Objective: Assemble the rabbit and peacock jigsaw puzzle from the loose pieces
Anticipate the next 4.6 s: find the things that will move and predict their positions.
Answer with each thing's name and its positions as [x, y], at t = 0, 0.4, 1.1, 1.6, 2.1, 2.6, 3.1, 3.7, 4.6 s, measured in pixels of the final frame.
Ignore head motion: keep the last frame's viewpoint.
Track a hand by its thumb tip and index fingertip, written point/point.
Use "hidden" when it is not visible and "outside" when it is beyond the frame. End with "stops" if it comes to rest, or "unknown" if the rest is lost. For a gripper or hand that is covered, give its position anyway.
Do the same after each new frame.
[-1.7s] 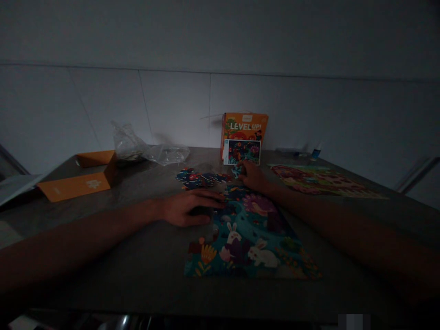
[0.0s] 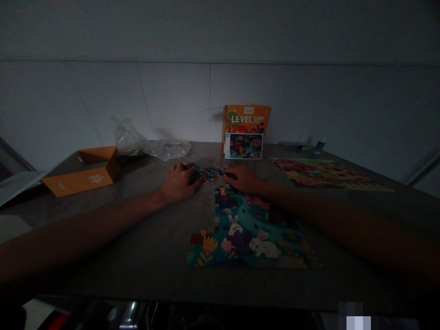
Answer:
dark blue puzzle piece: hidden [218, 174] [220, 172] [219, 182] [221, 176] [220, 177] [219, 177] [217, 176] [209, 189]
left hand: [202, 180]/[199, 174] [212, 199]/[223, 196] [212, 198]/[223, 195] [210, 196]/[217, 193] [210, 196]/[222, 187] [210, 197]/[219, 197] [210, 198]/[220, 198] [209, 196]/[221, 186] [200, 188]/[208, 189]
right hand: [223, 180]/[220, 176] [225, 179]/[225, 180] [228, 174]/[224, 173] [220, 192]/[217, 186] [224, 179]/[220, 166] [223, 178]/[217, 173] [223, 179]/[217, 174] [222, 177]/[216, 177] [223, 184]/[223, 184]

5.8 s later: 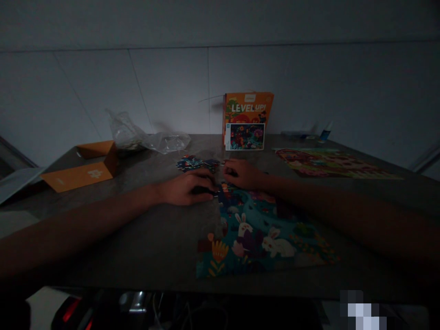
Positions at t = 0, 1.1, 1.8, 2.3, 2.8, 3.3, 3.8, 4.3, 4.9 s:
right hand: [225, 176]/[225, 177] [225, 176]/[225, 177] [230, 167]/[228, 159] [230, 169]/[223, 164] [231, 168]/[229, 163] [232, 167]/[226, 165] [232, 168]/[227, 168] [231, 169]/[231, 164] [230, 170]/[231, 165]

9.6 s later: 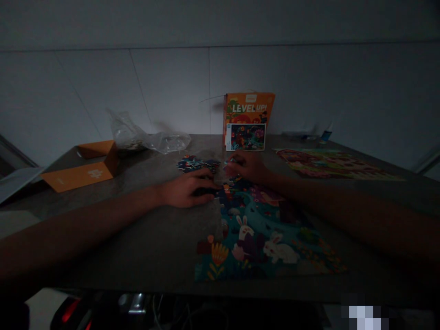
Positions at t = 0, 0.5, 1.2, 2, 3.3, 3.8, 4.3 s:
reddish-brown puzzle piece: [232, 170] [231, 170] [230, 170] [230, 172] [227, 187] [224, 193] [224, 193]
left hand: [213, 198]/[223, 192] [213, 197]/[228, 182] [212, 198]/[226, 177] [213, 197]/[227, 177] [212, 197]/[222, 192] [212, 199]/[222, 183] [214, 202]/[223, 188]
right hand: [229, 163]/[228, 162] [230, 181]/[219, 168] [229, 180]/[219, 166] [225, 181]/[218, 171] [227, 176]/[219, 175] [226, 183]/[229, 188] [224, 183]/[230, 187]

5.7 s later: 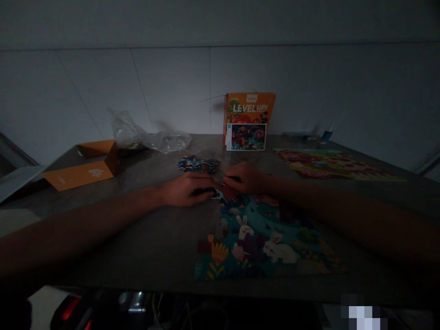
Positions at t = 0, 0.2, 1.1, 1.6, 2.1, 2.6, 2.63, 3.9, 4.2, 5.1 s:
reddish-brown puzzle piece: [225, 193] [226, 193] [229, 191] [230, 190] [230, 189] [229, 191] [229, 191] [192, 196] [193, 201] [189, 193]
left hand: [214, 195]/[221, 194] [213, 193]/[222, 194] [212, 195]/[221, 196] [215, 195]/[222, 191] [215, 197]/[225, 185] [215, 199]/[223, 191] [215, 199]/[222, 192] [181, 203]/[195, 199] [182, 209]/[198, 204] [180, 203]/[195, 192]
right hand: [223, 181]/[235, 185] [223, 181]/[235, 185] [224, 179]/[235, 183] [226, 177]/[237, 181] [228, 173]/[235, 179] [226, 176]/[233, 181] stops

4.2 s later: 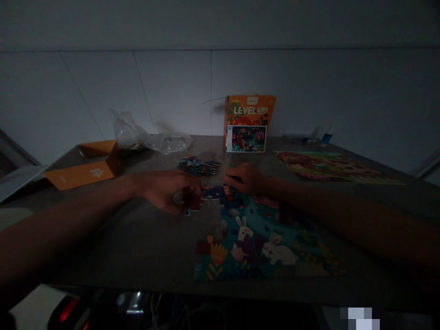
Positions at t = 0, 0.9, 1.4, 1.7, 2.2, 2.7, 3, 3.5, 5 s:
reddish-brown puzzle piece: [192, 202] [189, 194] [196, 191] [196, 194] [194, 197] [209, 204] [209, 205] [210, 208] [213, 208]
left hand: [182, 209]/[198, 205] [180, 203]/[195, 193] [184, 200]/[199, 189] [186, 198]/[199, 197] [189, 203]/[200, 202] [201, 215]/[216, 197] [202, 216]/[206, 199] [203, 221]/[207, 203] [209, 221]/[214, 202]

